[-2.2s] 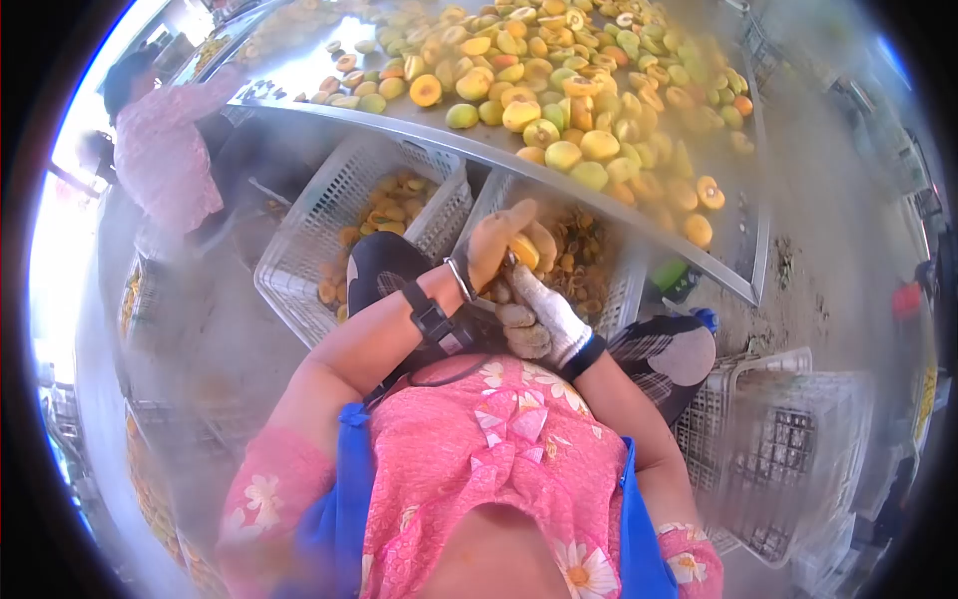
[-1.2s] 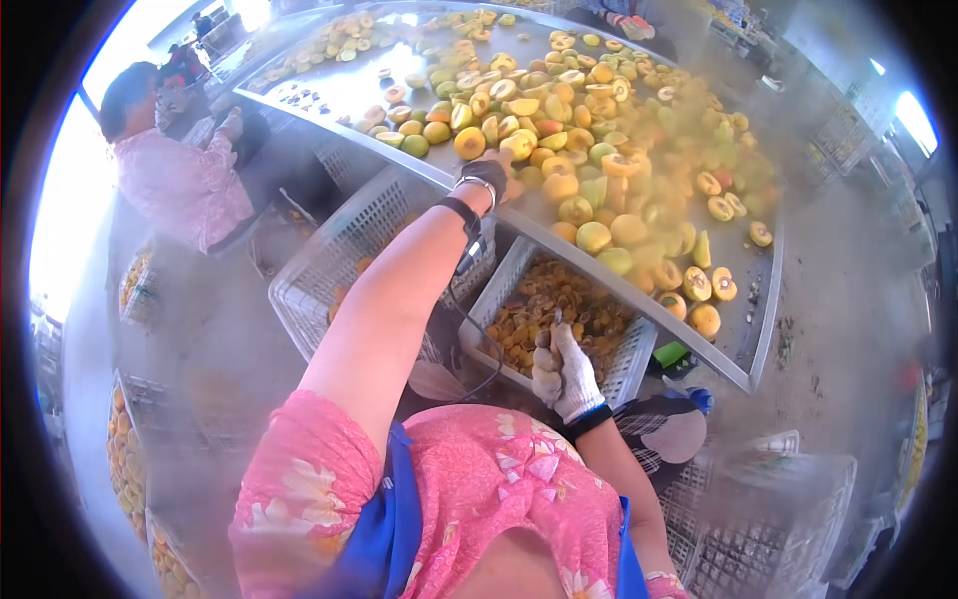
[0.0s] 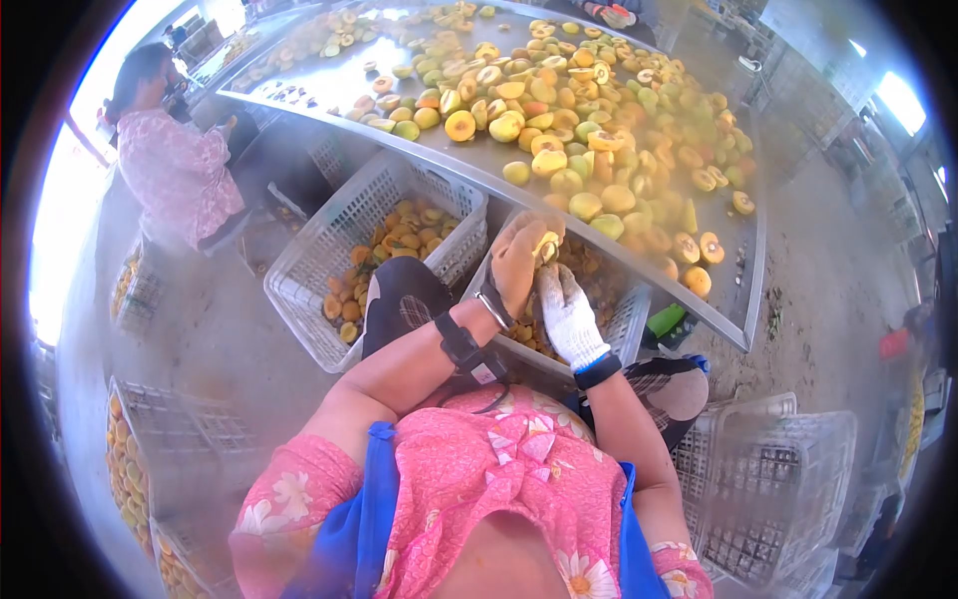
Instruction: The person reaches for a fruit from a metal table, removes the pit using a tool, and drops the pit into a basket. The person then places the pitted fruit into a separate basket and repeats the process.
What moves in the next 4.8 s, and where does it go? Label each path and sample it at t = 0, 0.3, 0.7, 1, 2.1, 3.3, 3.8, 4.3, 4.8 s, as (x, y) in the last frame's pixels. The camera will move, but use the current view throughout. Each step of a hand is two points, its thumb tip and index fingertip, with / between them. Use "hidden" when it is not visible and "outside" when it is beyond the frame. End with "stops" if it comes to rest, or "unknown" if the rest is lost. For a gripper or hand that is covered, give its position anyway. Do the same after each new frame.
metal loop pitting tool: (548, 258) (545, 265) (547, 271) (553, 267) (544, 279) (584, 279) (566, 281) (559, 246) (548, 251)
yellow peach half: (546, 246) (546, 252) (550, 257) (556, 254) (558, 264) (483, 216) hidden hidden hidden
yellow-green peach half: (516, 172) (516, 172) (516, 172) (516, 172) (516, 172) (516, 172) (526, 166) (533, 202) (544, 240)
left hand: (536, 222)/(554, 228) (538, 209)/(562, 231) (540, 209)/(564, 241) (544, 206)/(572, 236) (551, 208)/(571, 252) (475, 173)/(496, 195) (528, 178)/(523, 163) (528, 204)/(540, 176) (537, 223)/(557, 222)
right hand: (545, 273)/(541, 274) (538, 281)/(534, 281) (548, 283)/(531, 289) (554, 278)/(539, 287) (551, 291)/(533, 297) (598, 281)/(578, 290) (577, 282)/(555, 296) (558, 259)/(550, 272) (547, 263)/(546, 263)

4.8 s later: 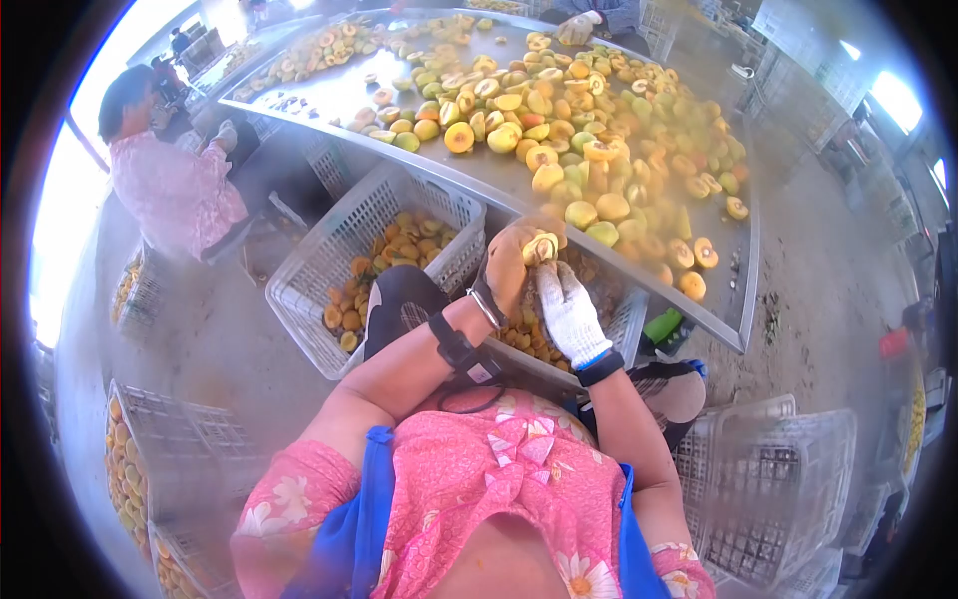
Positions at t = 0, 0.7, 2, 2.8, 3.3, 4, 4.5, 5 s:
metal loop pitting tool: (545, 258) (539, 282) (569, 285) (558, 283) (556, 267) (547, 272) (540, 290) (559, 280)
yellow peach half: (548, 177) (548, 177) hidden (549, 219) (551, 254) (554, 261) (550, 274) (564, 263)
left hand: (534, 231)/(553, 229) (548, 218)/(558, 267) (583, 198)/(597, 167) (565, 227)/(556, 207) (528, 224)/(563, 227) (548, 228)/(571, 238) (561, 233)/(577, 264) (555, 224)/(577, 245)
right hand: (544, 269)/(542, 270) (535, 295)/(524, 302) (571, 290)/(558, 309) (554, 298)/(548, 301) (556, 283)/(560, 276) (545, 289)/(539, 283) (540, 308)/(528, 315) (551, 295)/(539, 298)

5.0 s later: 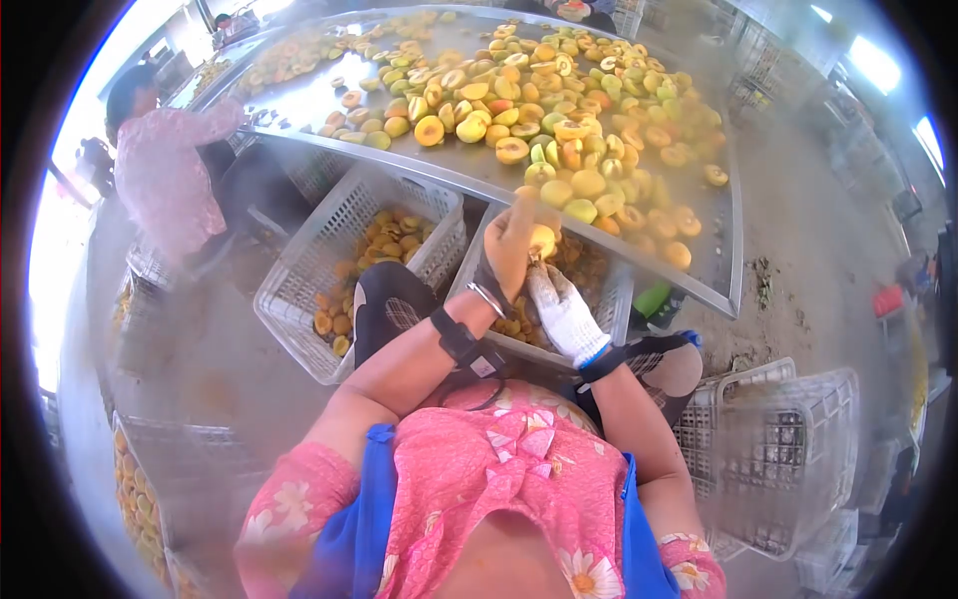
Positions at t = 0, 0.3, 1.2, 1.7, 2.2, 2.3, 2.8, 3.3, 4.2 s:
yellow peach half: (540, 241) (543, 262) (422, 186) hidden hidden hidden hidden hidden hidden
orange-yellow peach half: (512, 150) (512, 150) (512, 150) (515, 148) (519, 202) (522, 220) (531, 238) (529, 241) (514, 231)
left hand: (527, 203)/(552, 222) (558, 232)/(559, 258) (424, 150)/(427, 147) (525, 154)/(508, 136) (503, 176)/(522, 176) (502, 190)/(527, 193) (517, 216)/(536, 215) (513, 200)/(538, 221) (493, 187)/(522, 208)
right hand: (531, 275)/(520, 279) (532, 283)/(519, 298) (552, 257)/(534, 274) (542, 254)/(528, 272) (544, 255)/(532, 258) (542, 259)/(532, 261) (534, 261)/(527, 260) (521, 268)/(514, 265) (547, 266)/(528, 291)

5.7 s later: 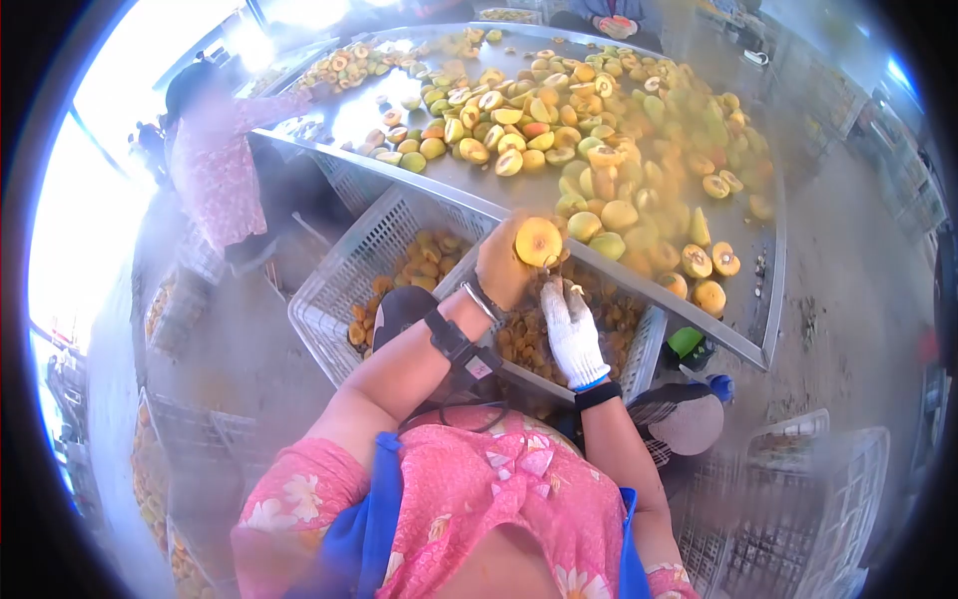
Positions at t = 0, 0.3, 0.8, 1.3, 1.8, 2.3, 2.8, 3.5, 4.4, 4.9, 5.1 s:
metal loop pitting tool: (551, 274) (552, 276) (545, 284) (539, 295) (565, 297) (553, 290) (554, 279) (558, 278) (548, 286) (531, 300) (531, 297)
yellow peach half: (537, 241) (548, 266) (551, 271) (551, 283) (481, 234) hidden hidden hidden hidden hidden hidden
yellow peach half: (509, 162) (509, 162) (509, 162) (509, 162) (509, 162) (512, 161) (535, 180) (547, 262) (551, 271) (543, 289) (540, 283)
left hand: (532, 223)/(548, 220) (533, 235)/(560, 237) (541, 232)/(563, 249) (556, 236)/(566, 277) (469, 195)/(491, 210) (515, 161)/(508, 148) (546, 186)/(536, 169) (536, 242)/(551, 234) (538, 230)/(565, 256) (556, 239)/(562, 291) (543, 232)/(560, 283)
right hand: (552, 289)/(542, 293) (551, 293)/(546, 299) (541, 304)/(541, 304) (551, 301)/(527, 322) (584, 298)/(558, 310) (564, 289)/(544, 302) (556, 288)/(539, 305) (555, 291)/(552, 291) (539, 304)/(535, 297) (541, 306)/(527, 330) (544, 303)/(526, 325)

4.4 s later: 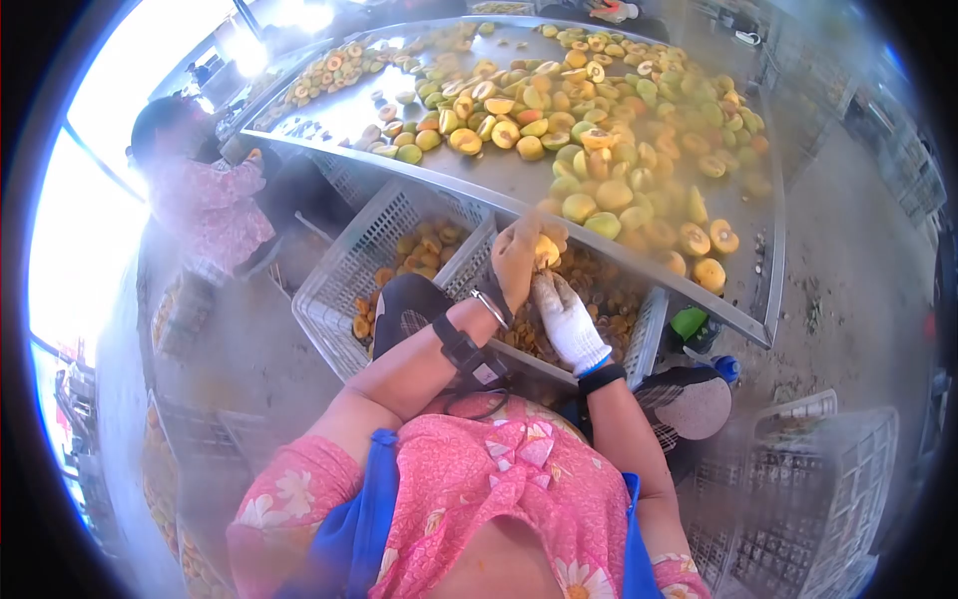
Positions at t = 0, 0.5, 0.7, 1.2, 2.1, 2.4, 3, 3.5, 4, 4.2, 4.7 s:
metal loop pitting tool: (543, 267) (526, 281) (526, 277) (522, 278) (545, 261) (530, 262) (537, 264) (540, 258) (527, 272) (523, 283) (543, 280)
yellow peach half: (546, 252) (538, 269) (535, 264) (534, 267) hidden hidden hidden hidden hidden hidden hidden
orange-yellow peach half: (465, 141) (465, 141) (465, 141) (465, 141) (464, 137) (465, 141) (513, 228) (537, 241) (531, 256) (532, 267) (496, 231)
left hand: (530, 211)/(558, 236) (547, 218)/(557, 270) (535, 212)/(555, 263) (528, 215)/(550, 254) (469, 139)/(448, 133) (480, 150)/(471, 144) (494, 201)/(528, 201) (516, 219)/(544, 220) (524, 211)/(550, 242) (546, 222)/(555, 266) (472, 193)/(509, 204)
right hand: (535, 285)/(532, 279) (536, 286)/(523, 310) (540, 283)/(523, 305) (537, 281)/(519, 308) (554, 268)/(532, 283) (538, 268)/(518, 285) (534, 272)/(534, 274) (534, 275)/(533, 271) (524, 285)/(516, 281) (523, 289)/(508, 297) (566, 280)/(539, 302)

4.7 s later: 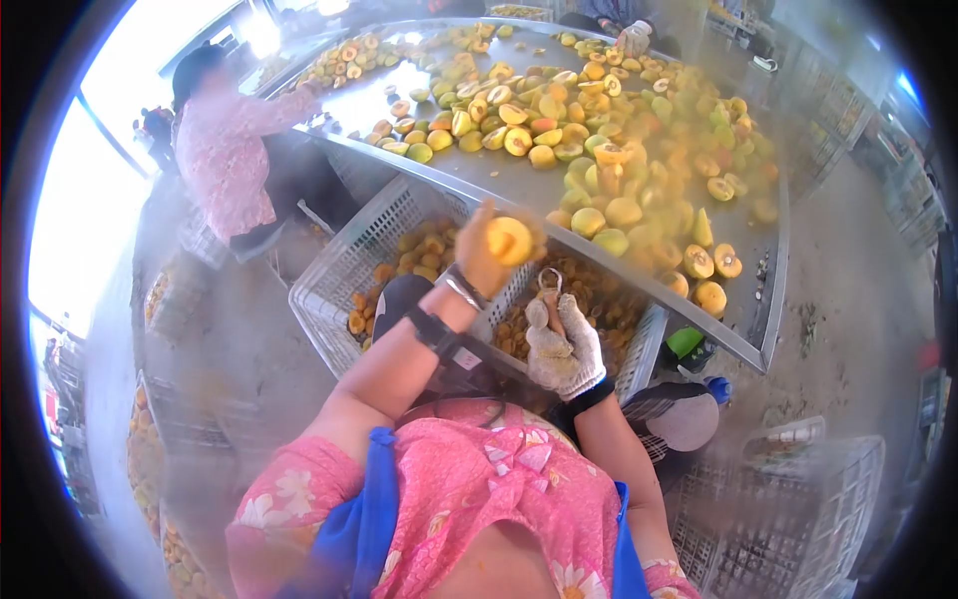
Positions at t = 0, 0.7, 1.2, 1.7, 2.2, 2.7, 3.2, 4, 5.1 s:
metal loop pitting tool: (551, 294) (590, 271) (568, 266) (559, 269) (549, 276) (554, 272) (553, 282) (534, 300) (536, 321)
yellow-green peach half: hidden (567, 191) (549, 226) (555, 259) (552, 264) (553, 263) (556, 266) (550, 286) hidden
left hand: (485, 199)/(521, 214) (575, 202)/(579, 186) (534, 203)/(552, 202) (554, 242)/(568, 238) (543, 215)/(566, 241) (534, 221)/(560, 241) (540, 223)/(565, 250) (577, 243)/(565, 295) (559, 232)/(565, 218)
right hand: (573, 295)/(546, 316) (603, 278)/(574, 287) (568, 278)/(553, 279) (558, 284)/(552, 280) (547, 292)/(539, 287) (548, 287)/(539, 281) (548, 291)/(533, 289) (545, 297)/(529, 321) (532, 323)/(536, 336)

